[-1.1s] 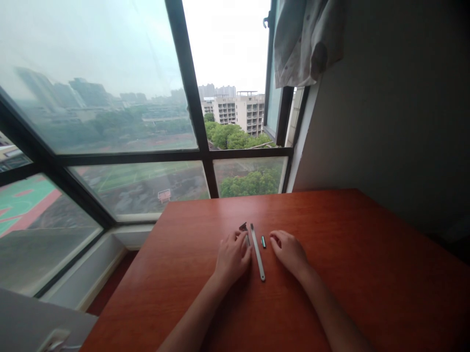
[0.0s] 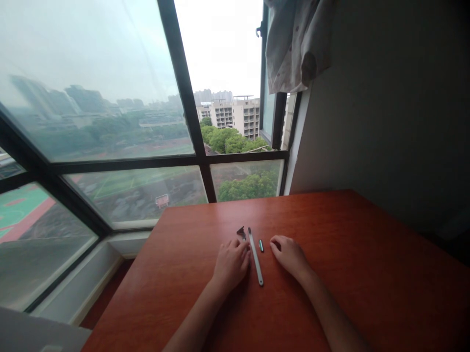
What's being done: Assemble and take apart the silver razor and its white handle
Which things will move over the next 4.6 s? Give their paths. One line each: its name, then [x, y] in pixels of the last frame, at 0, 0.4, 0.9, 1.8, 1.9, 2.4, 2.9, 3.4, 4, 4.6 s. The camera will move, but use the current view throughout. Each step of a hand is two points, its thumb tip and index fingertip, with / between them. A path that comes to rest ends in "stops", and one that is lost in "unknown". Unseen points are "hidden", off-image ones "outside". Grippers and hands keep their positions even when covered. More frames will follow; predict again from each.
silver razor handle: [245, 243] [239, 246] [237, 236] [246, 251] stops
razor blade cartridge: [240, 229] [233, 234] [242, 216] [260, 242] [260, 243] stops
left hand: [247, 253]/[251, 248] [249, 255]/[246, 253] [241, 242]/[242, 238] [251, 243]/[252, 267] [251, 243]/[251, 267] [252, 244]/[246, 266] [252, 246]/[249, 267] [253, 246]/[248, 267] [252, 246]/[251, 268] [254, 245]/[246, 269]
right hand: [274, 244]/[270, 247] [273, 243]/[270, 247] [273, 242]/[269, 245] [262, 253]/[257, 237] [262, 254]/[257, 237] [262, 255]/[256, 238] stops

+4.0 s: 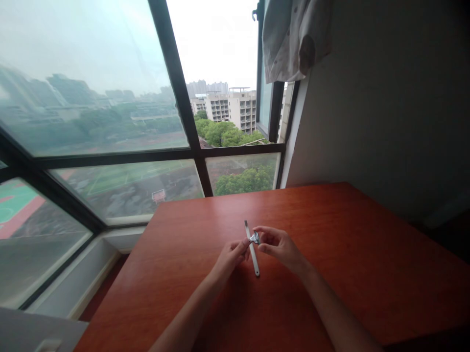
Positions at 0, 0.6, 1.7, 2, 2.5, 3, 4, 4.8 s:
silver razor handle: [244, 245] [244, 245] [239, 237] [238, 236] [237, 234] [237, 235] [237, 229] [236, 230]
white toothbrush: [253, 251] [253, 251] [253, 251] [253, 251] [253, 251] [248, 251] [261, 228] [260, 229]
razor blade cartridge: [257, 238] [257, 238] [296, 231] [304, 232] stops
left hand: [249, 238]/[247, 259] [250, 237]/[242, 260] [237, 229]/[240, 250] [237, 230]/[240, 250] [236, 230]/[240, 247] [239, 231]/[241, 245] [238, 231]/[241, 237] [238, 232]/[240, 240]
right hand: [258, 249]/[253, 232] [260, 250]/[255, 232] [299, 236]/[292, 226] [307, 238]/[300, 227] [274, 232]/[272, 233] [251, 259]/[243, 237] [265, 229]/[259, 227] [263, 231]/[258, 233]

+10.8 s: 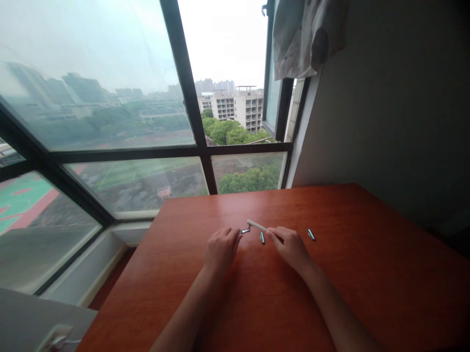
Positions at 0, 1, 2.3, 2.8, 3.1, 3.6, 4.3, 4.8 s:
left hand: [240, 236]/[239, 236] [238, 234]/[239, 236] [239, 235]/[238, 233] [239, 233]/[241, 232] [238, 231]/[240, 232] [241, 231]/[243, 235] [237, 229]/[240, 234] [237, 226]/[242, 235]
right hand: [269, 232]/[265, 235] [268, 233]/[264, 236] [267, 232]/[263, 235] [267, 231]/[268, 246] [267, 230]/[264, 243] [266, 231]/[260, 241] [265, 232]/[259, 241] [265, 233]/[260, 236]

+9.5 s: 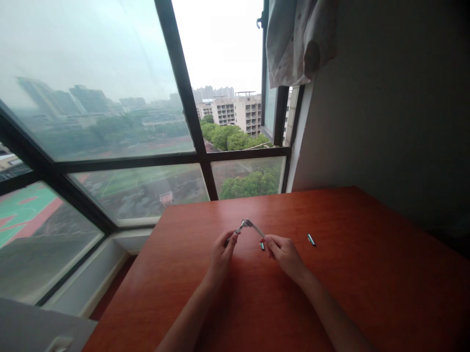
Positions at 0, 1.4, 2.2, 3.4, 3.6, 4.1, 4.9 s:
right hand: [266, 236]/[261, 247] [266, 238]/[265, 253] [267, 239]/[269, 254] [264, 239]/[260, 248] stops

